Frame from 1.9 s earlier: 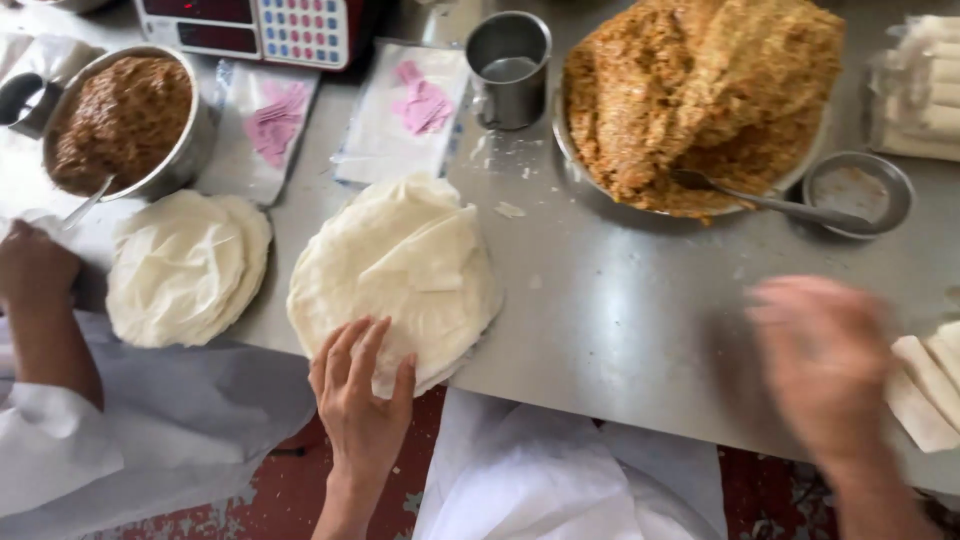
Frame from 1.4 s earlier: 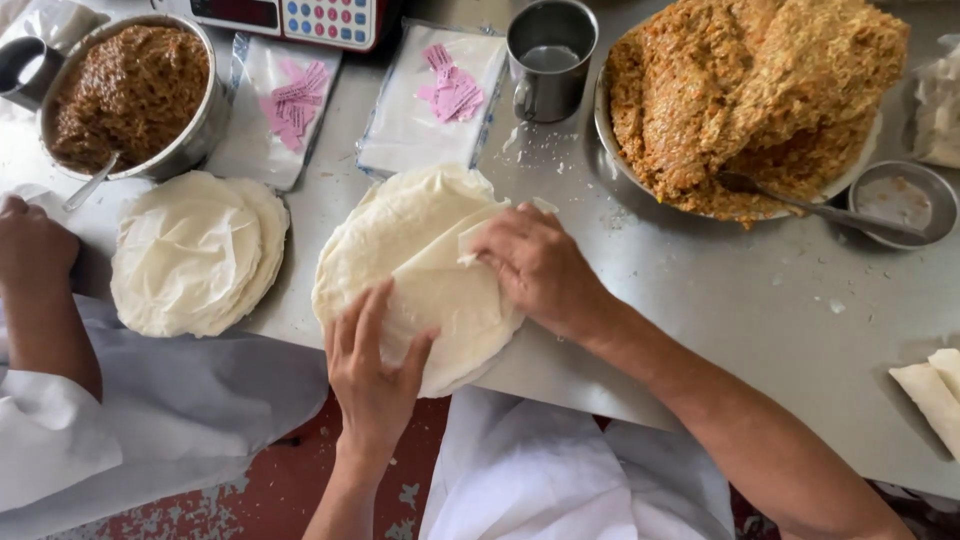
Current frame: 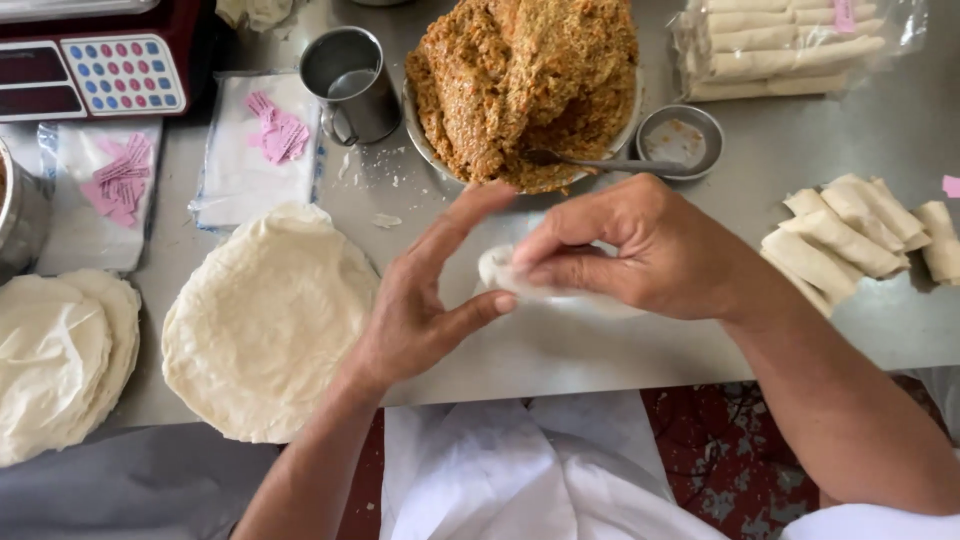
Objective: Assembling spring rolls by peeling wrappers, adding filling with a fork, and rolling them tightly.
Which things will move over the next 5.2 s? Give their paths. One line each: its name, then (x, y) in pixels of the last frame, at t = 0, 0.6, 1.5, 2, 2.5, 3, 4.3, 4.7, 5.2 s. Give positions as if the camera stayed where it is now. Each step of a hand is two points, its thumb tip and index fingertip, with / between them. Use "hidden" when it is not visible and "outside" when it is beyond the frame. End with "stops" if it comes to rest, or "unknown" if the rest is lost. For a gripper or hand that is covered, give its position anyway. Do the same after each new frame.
thin wrapper / spring roll: (518, 274) (545, 273) (533, 304) (527, 320) (517, 272) (524, 322) (507, 317) stops
left hand: (514, 296)/(503, 196) (551, 208)/(556, 146) (537, 282)/(541, 292) (538, 283)/(540, 300) (516, 238)/(528, 225) (529, 395)/(525, 379) (574, 414)/(569, 370) (556, 386)/(571, 378) (563, 410)/(559, 387)
right hand: (532, 284)/(512, 269) (519, 319)/(568, 261) (585, 288)/(560, 255) (550, 314)/(560, 278) (629, 222)/(623, 230) (627, 368)/(608, 355) (561, 297)/(533, 266) (523, 298)/(539, 249) (666, 342)/(675, 324)

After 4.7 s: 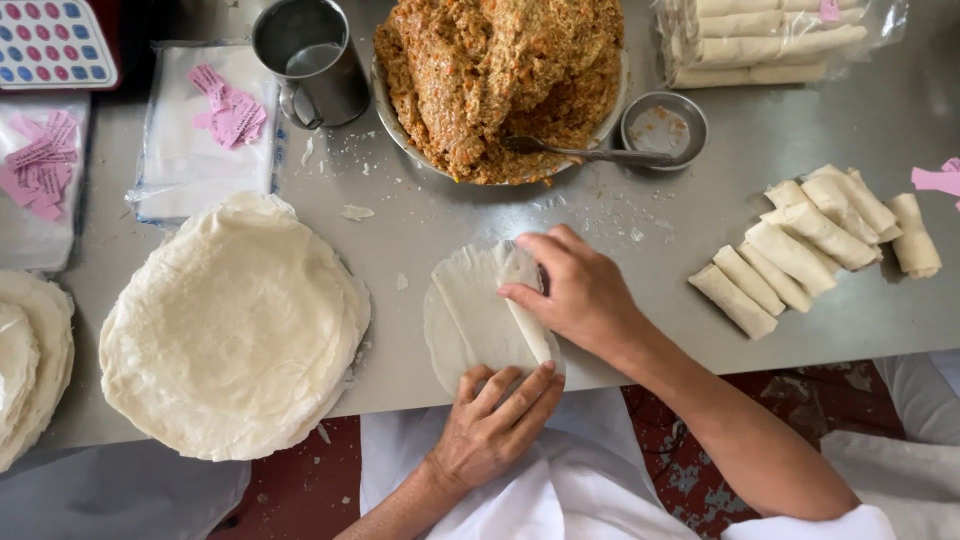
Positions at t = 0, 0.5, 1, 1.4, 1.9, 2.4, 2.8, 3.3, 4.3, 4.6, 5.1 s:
metal fork: (586, 152) (586, 152) (586, 152) (586, 152) (586, 152) (586, 152) (586, 152) (586, 152) (575, 112) (562, 129) (576, 144)
left hand: (541, 386)/(557, 377) (549, 412)/(545, 387) (551, 408)/(550, 380) (555, 416)/(555, 388) (574, 439)/(553, 390) (572, 441)/(562, 362) (496, 386)/(459, 332) (513, 391)/(478, 332) (491, 387)/(502, 392) (492, 386)/(501, 394) (499, 390)/(501, 391)
right hand: (504, 293)/(521, 241) (653, 338)/(663, 320) (652, 337)/(638, 321) (558, 290)/(538, 258) (577, 294)/(532, 263) (621, 187)/(638, 169) (530, 313)/(514, 259) (508, 291)/(462, 254) (597, 96)/(612, 115) (580, 108)/(574, 126) (611, 150)/(609, 147)

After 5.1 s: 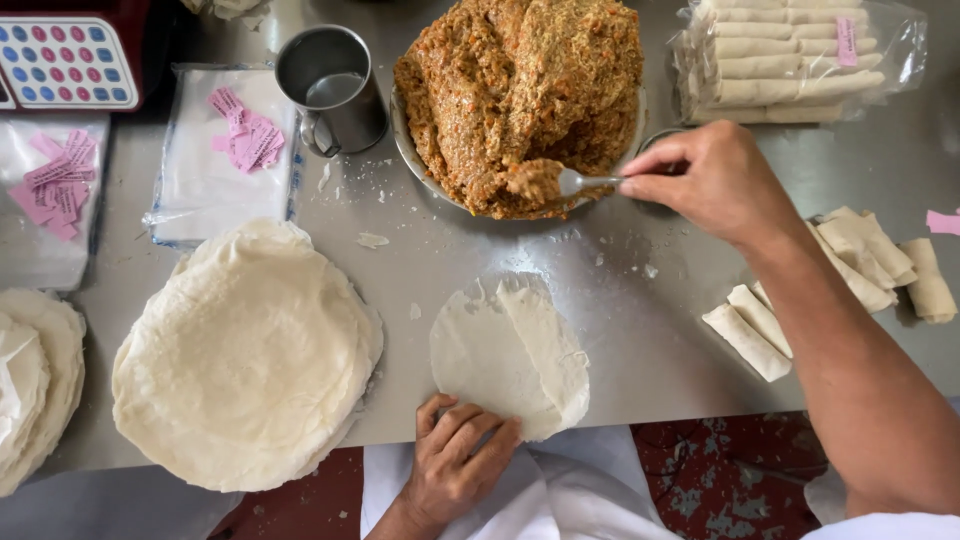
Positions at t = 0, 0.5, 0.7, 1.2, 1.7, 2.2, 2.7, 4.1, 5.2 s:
thin wrapper / spring roll: (509, 355) (507, 356) (507, 355) (513, 326) (493, 327) (498, 323) (495, 316) (500, 319) (495, 309)
metal fork: (595, 181) (591, 362) (605, 360) (596, 171) (604, 181) stops
left hand: (513, 426)/(515, 427) (503, 428)/(516, 433) (506, 425)/(515, 431) (478, 321)/(484, 320) (485, 386)/(473, 362) (478, 378)/(499, 343) (479, 391)/(508, 343) (480, 350)/(484, 336) (483, 308)/(474, 303)
right hand: (630, 187)/(627, 184) (642, 359)/(622, 356) (660, 361)/(637, 350) (651, 157)/(618, 165) (518, 380)/(493, 329) (542, 361)/(534, 334) (536, 367)/(539, 334) (533, 338)/(518, 326) (515, 308)/(513, 299)

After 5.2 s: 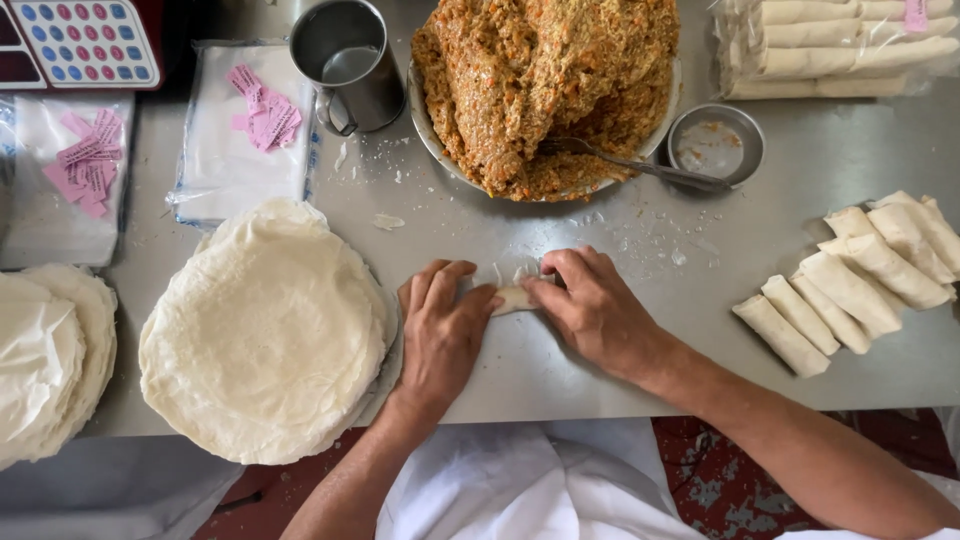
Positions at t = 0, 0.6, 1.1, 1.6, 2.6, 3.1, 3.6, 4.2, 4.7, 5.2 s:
thin wrapper / spring roll: (511, 297) (509, 270) (515, 285) (589, 342) hidden hidden hidden hidden hidden (925, 247)
thin wrapper / spring roll: hidden hidden hidden hidden (257, 338) (255, 377) (224, 362) (264, 398) (280, 407) (514, 242)
left hand: (499, 295)/(490, 290) (488, 280)/(489, 262) (498, 299)/(502, 268) (585, 351)/(584, 321) (276, 414)/(246, 391) (255, 423)/(245, 400) (217, 371)/(212, 355) (263, 426)/(243, 382) (305, 381)/(269, 355) (440, 278)/(429, 273)
right hand: (532, 296)/(530, 287) (537, 276)/(528, 275) (539, 297)/(525, 270) (627, 364)/(628, 325) (747, 233)/(737, 226) (300, 384)/(293, 382) (255, 373)/(240, 368) (338, 373)/(326, 367) (286, 389)/(291, 373) (613, 247)/(620, 221)

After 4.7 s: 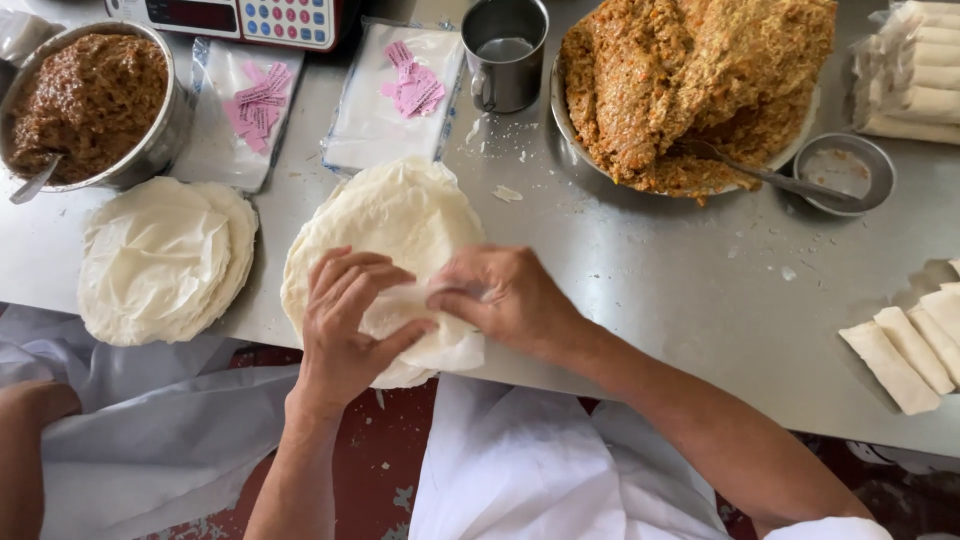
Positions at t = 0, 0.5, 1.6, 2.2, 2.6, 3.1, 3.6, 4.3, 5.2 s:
thin wrapper / spring roll: (423, 322) (679, 204) (679, 333) (696, 334) (696, 334) (696, 334) (696, 334) (693, 333) (707, 309)
metal fork: (768, 175) (768, 175) (768, 175) (740, 164) (812, 114) (749, 155) (781, 160) (769, 371) (757, 180)
left hand: (435, 312)/(414, 280) (587, 235)/(574, 231) (642, 358)/(636, 314) (658, 352)/(642, 309) (637, 340)/(629, 314) (624, 333)/(620, 312) (636, 361)/(634, 340) (667, 397)/(679, 400) (689, 320)/(697, 312)
right hand: (433, 307)/(436, 297) (772, 224)/(784, 201) (657, 333)/(692, 257) (764, 190)/(770, 153) (846, 113)/(851, 120) (792, 165)/(758, 152) (810, 171)/(798, 155) (834, 388)/(804, 370) (780, 190)/(759, 156)

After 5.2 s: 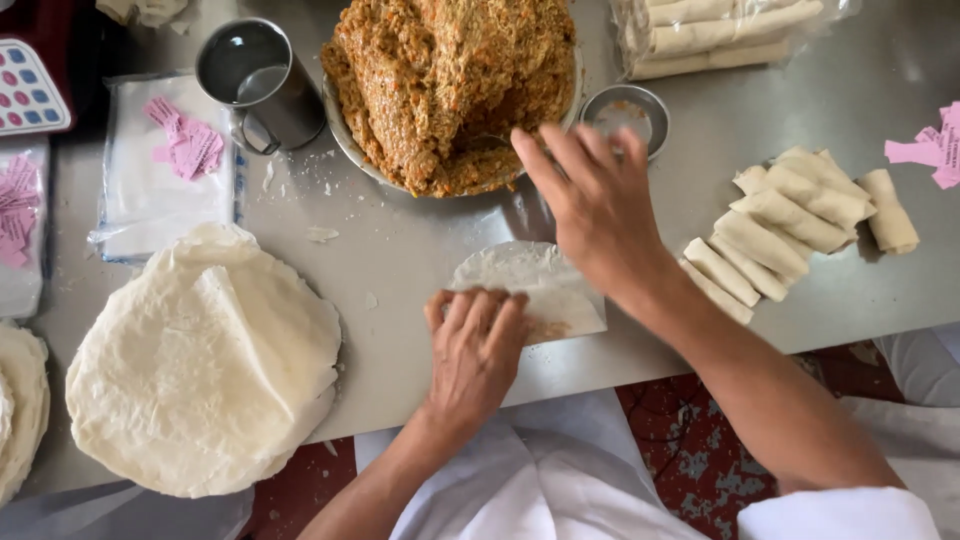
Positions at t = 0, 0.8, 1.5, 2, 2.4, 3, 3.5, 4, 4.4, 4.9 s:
thin wrapper / spring roll: (533, 294) (530, 293) (511, 290) (523, 303) (523, 292) (522, 285) (527, 269) (544, 259) (780, 231) hidden
left hand: (518, 310)/(522, 301) (491, 347)/(521, 316) (475, 341)/(483, 332) (517, 345)/(514, 331) (522, 331)/(521, 311) (513, 312)/(512, 296) (505, 287)/(513, 266) (521, 264)/(524, 252) (561, 318)/(552, 280) (296, 398)/(272, 386)
right hand: (557, 159)/(527, 132) (575, 353)/(566, 313) (540, 332)/(532, 309) (547, 342)/(530, 321) (535, 337)/(531, 308) (539, 302)/(538, 291) (552, 270)/(542, 260) (562, 274)/(551, 235) (840, 236)/(847, 220) (526, 291)/(512, 279)

